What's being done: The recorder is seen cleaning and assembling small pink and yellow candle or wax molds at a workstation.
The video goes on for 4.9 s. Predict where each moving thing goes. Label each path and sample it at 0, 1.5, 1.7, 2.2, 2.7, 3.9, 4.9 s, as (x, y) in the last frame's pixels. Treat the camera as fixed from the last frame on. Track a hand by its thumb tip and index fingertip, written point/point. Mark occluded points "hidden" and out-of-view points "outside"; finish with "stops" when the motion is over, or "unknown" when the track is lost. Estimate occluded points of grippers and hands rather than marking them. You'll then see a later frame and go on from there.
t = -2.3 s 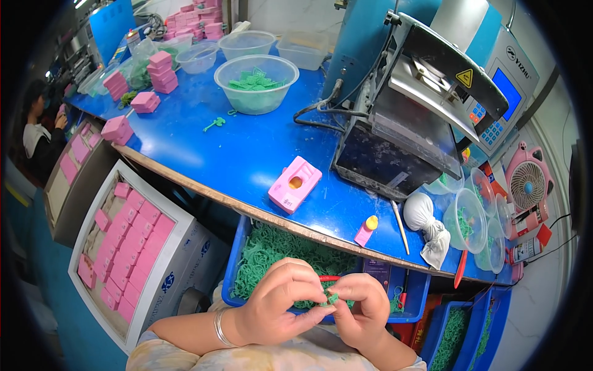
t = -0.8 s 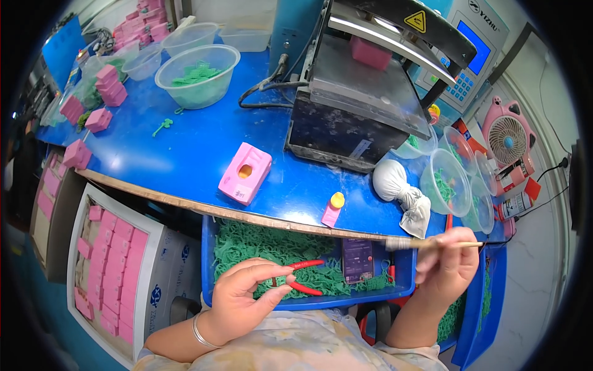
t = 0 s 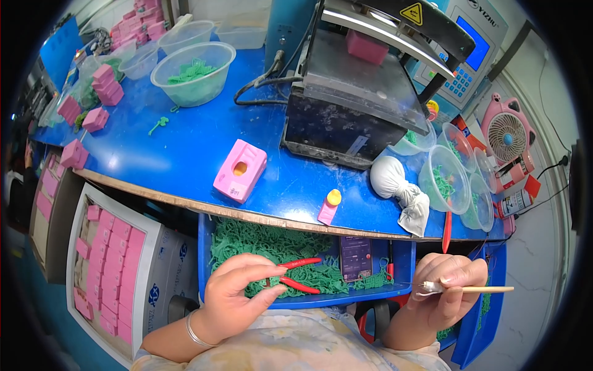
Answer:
wooden-handled brush: (465, 289) (339, 332) (334, 331) (345, 322) (361, 320) (373, 204) (373, 204)
pink rubber mold: (240, 171) (240, 171) (240, 171) (240, 171) (240, 171) (240, 171) (268, 243)
small green wax piece: (273, 281) hidden (288, 294) (286, 295) hidden (294, 266) hidden
left hand: (282, 291)/(280, 269) (294, 299)/(295, 280) (292, 298)/(293, 279) (291, 298)/(294, 282) (289, 300)/(294, 279) (295, 273)/(302, 240) (291, 259)/(277, 220)
right hand: (452, 293)/(447, 274) (309, 312)/(314, 304) (309, 311)/(311, 304) (312, 310)/(316, 301) (324, 318)/(326, 313) (300, 289)/(292, 283) (303, 286)/(304, 246)

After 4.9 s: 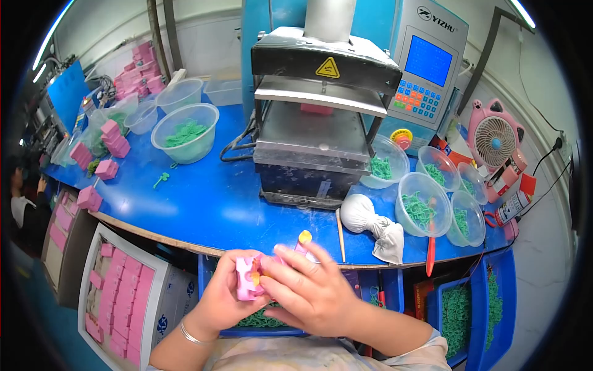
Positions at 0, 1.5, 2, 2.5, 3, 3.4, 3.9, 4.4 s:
pink rubber mold: (250, 277) (253, 317) (253, 343) (260, 342) (241, 326) (242, 328) (245, 332) (269, 317)
pink and yellow mold insert: (303, 244) hidden hidden hidden (244, 319) (246, 323) (247, 326) (266, 311)
left hand: (264, 289)/(252, 258) (246, 319)/(243, 299) (246, 338)/(248, 323) (259, 332)/(258, 314) (249, 323)/(244, 304) (245, 313)/(236, 299) (248, 318)/(237, 301) (254, 303)/(259, 293)
right hand: (277, 312)/(270, 278) (311, 260)/(302, 249) (270, 344)/(260, 334) (243, 307)/(260, 302) (247, 314)/(252, 299) (246, 320)/(247, 300) (248, 332)/(250, 312) (263, 323)/(265, 305)

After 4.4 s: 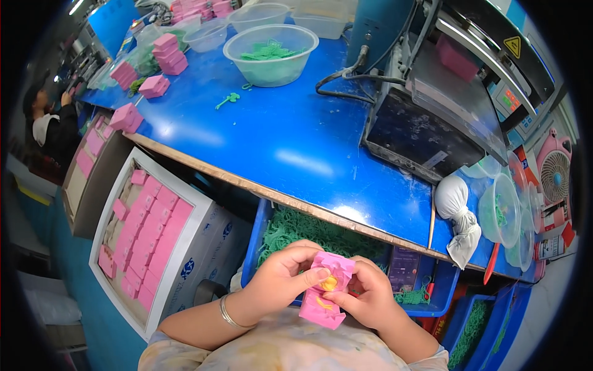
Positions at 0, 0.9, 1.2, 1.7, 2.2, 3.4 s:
pink rubber mold: (327, 288) (331, 270) (342, 282) (308, 181) (347, 192) (392, 217)
pink rubber mold: (457, 58) (457, 58) (457, 58) (445, 114) (410, 200) (327, 161)
clear plastic plate: (449, 104) (449, 104) (449, 104) (450, 109) (377, 245) (374, 270)
left hand: (324, 274)/(331, 262) (328, 291)/(336, 249) (331, 295)/(349, 257) (304, 222)/(314, 157) (369, 258)/(334, 133) (329, 205)/(306, 153)
right hand: (323, 297)/(331, 276) (340, 283)/(357, 257) (342, 292)/(350, 259) (488, 145)/(451, 152) (419, 291)/(381, 245) (409, 333)/(384, 272)

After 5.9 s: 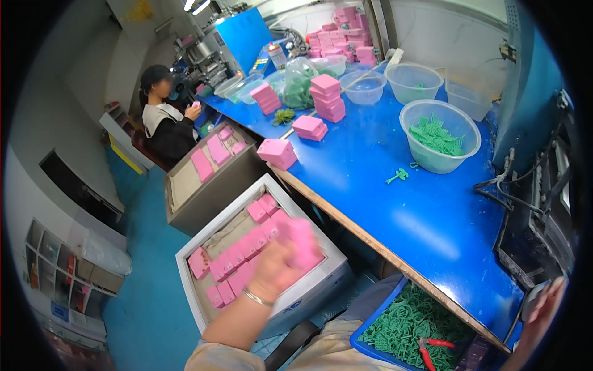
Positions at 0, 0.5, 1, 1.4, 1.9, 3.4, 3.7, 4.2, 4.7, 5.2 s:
pink rubber mold: (298, 243) (437, 355) (424, 357) (419, 350) (429, 354) (416, 350) (417, 348) (419, 348) (422, 341) (420, 347)
pink and yellow mold insert: hidden hidden hidden (468, 349) (511, 303) stops
left hand: (282, 244)/(300, 227) (432, 361)/(462, 340) (434, 364)/(429, 354) (408, 336)/(418, 333) (427, 366)/(452, 331) (410, 312)/(426, 334) (415, 306)/(434, 330) (421, 337)/(418, 329) (420, 356)/(416, 336) (422, 333)/(424, 323)

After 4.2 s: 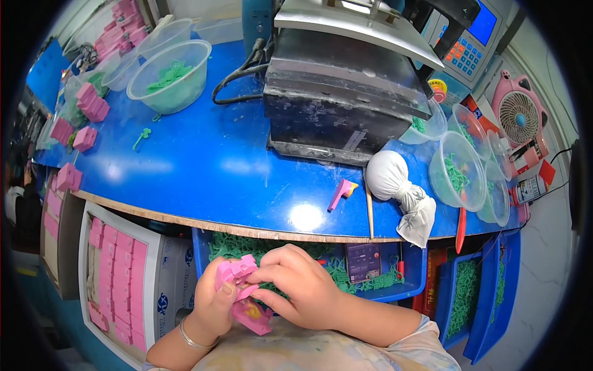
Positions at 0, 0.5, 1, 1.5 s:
pink rubber mold: (244, 293) (251, 282) (252, 290) (261, 294)
left hand: (226, 283)/(243, 270) (272, 297)/(250, 278) (240, 275)/(253, 260) (241, 270)/(266, 264)
right hand: (258, 294)/(255, 277) (259, 300)/(257, 292) (265, 292)/(261, 277) (272, 295)/(263, 287)

